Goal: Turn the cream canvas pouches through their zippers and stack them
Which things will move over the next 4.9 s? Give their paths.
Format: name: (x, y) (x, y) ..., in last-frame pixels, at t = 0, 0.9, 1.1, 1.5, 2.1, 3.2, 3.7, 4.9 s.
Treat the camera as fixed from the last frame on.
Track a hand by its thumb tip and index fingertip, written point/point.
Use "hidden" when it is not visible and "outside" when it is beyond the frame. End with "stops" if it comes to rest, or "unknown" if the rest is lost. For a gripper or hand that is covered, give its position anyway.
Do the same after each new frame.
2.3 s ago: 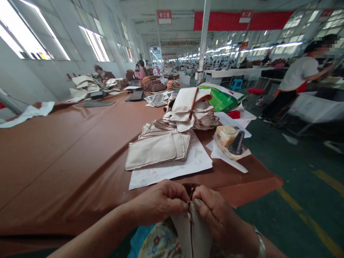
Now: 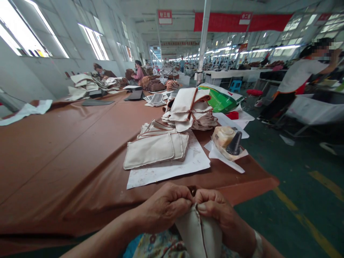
cream canvas pouch with brown lining: (199, 232) (202, 236) (201, 238) (200, 237) (196, 241) (195, 241) outside (200, 257)
left hand: (187, 206)/(190, 215) (185, 209)/(186, 215) (184, 200)/(185, 208) (186, 213)/(187, 221) (191, 203)/(184, 220) (200, 223)/(183, 232) (194, 238)/(182, 247) (197, 239)/(184, 247)
right hand: (200, 209)/(202, 212) (197, 216)/(198, 221) (197, 219)/(199, 225) (195, 213)/(197, 221) (193, 222)/(195, 227) (205, 231)/(202, 237) (205, 248)/(199, 238) (198, 227)/(206, 244)

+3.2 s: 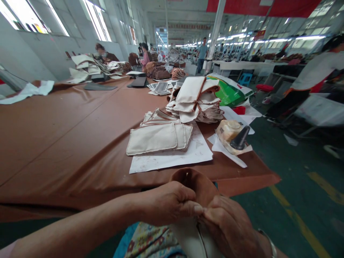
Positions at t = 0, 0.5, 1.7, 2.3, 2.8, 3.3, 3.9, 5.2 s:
cream canvas pouch with brown lining: (195, 226) (199, 242) (198, 239) (204, 217) (192, 138) (186, 99) (197, 84) (197, 84)
cream canvas pouch with brown lining: (153, 139) (153, 139) (153, 139) (153, 139) (153, 139) (153, 139) (148, 142) (143, 141)
stack of flat cream canvas pouches: (166, 128) (166, 128) (166, 128) (166, 128) (166, 128) (166, 128) (161, 131) (157, 132)
left hand: (205, 211)/(186, 218) (198, 224)/(186, 232) (201, 226)/(187, 232) (193, 219)/(183, 220) unknown
right hand: (208, 218)/(205, 224) (211, 235)/(203, 225) (202, 215)/(209, 230) (221, 180)/(222, 204) unknown

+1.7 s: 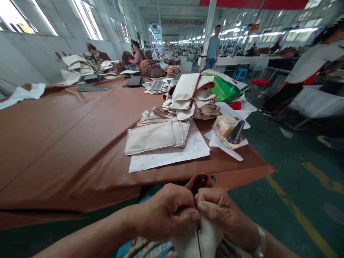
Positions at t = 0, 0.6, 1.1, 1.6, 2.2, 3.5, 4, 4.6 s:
cream canvas pouch with brown lining: (198, 231) (203, 210) (189, 135) (182, 96) (192, 81) stops
cream canvas pouch with brown lining: (150, 138) (150, 138) (150, 138) (150, 138) (145, 141) (141, 140) (129, 142) (145, 173)
stack of flat cream canvas pouches: (163, 127) (163, 127) (163, 127) (163, 127) (158, 129) (154, 130) (145, 130) (157, 156)
left hand: (197, 216)/(185, 222) (189, 210)/(180, 212) unknown
right hand: (198, 206)/(205, 220) (215, 173)/(217, 195) unknown

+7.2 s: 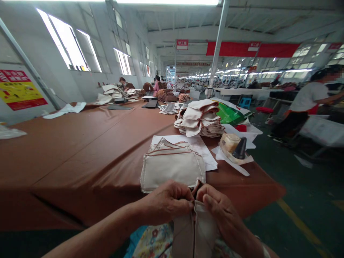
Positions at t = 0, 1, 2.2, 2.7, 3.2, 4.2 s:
cream canvas pouch with brown lining: (193, 229) (190, 244) (203, 235) (183, 211) outside (184, 237)
left hand: (195, 211)/(193, 215) (199, 211)/(188, 225) (189, 220)/(183, 222) (157, 239)/(144, 215) unknown
right hand: (200, 200)/(201, 209) (205, 224)/(197, 227) (217, 214)/(223, 230) unknown

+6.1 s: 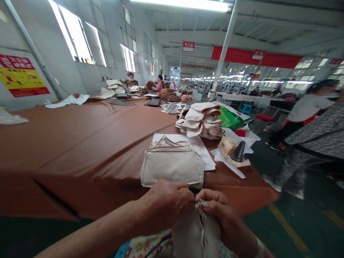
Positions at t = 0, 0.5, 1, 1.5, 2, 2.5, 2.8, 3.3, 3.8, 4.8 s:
cream canvas pouch with brown lining: (197, 231) (196, 235) (195, 235) (192, 240) (193, 235) (193, 233) (195, 236) (197, 234) (200, 236) (199, 240)
left hand: (191, 204)/(191, 209) (190, 207)/(189, 211) (186, 201)/(190, 206) (184, 208)/(187, 211) (191, 208)/(188, 208) (195, 208)/(190, 210) (199, 213)/(192, 217) (191, 204)/(189, 214) (187, 208)/(194, 210) (190, 210)/(190, 214)
right hand: (202, 206)/(199, 209) (198, 206)/(198, 214) (198, 206)/(197, 214) (191, 210)/(192, 222) (198, 210)/(198, 217) (197, 208)/(199, 215) (196, 209)/(201, 216) (195, 205)/(199, 212) (197, 205)/(197, 212) (196, 206)/(196, 213)

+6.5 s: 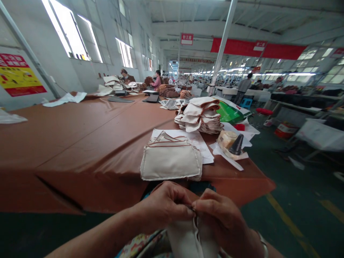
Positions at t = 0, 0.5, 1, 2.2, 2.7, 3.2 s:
cream canvas pouch with brown lining: (191, 231) (193, 233) (199, 232) (163, 190) (189, 188) (199, 94)
left hand: (197, 217)/(196, 218) (202, 213)/(195, 215) (204, 210)/(198, 214) (205, 188)/(202, 193) unknown
right hand: (201, 211)/(193, 212) (212, 226)/(199, 217) (202, 206)/(207, 218) (201, 210)/(193, 177) (210, 182)/(203, 177) (215, 96)/(215, 96)

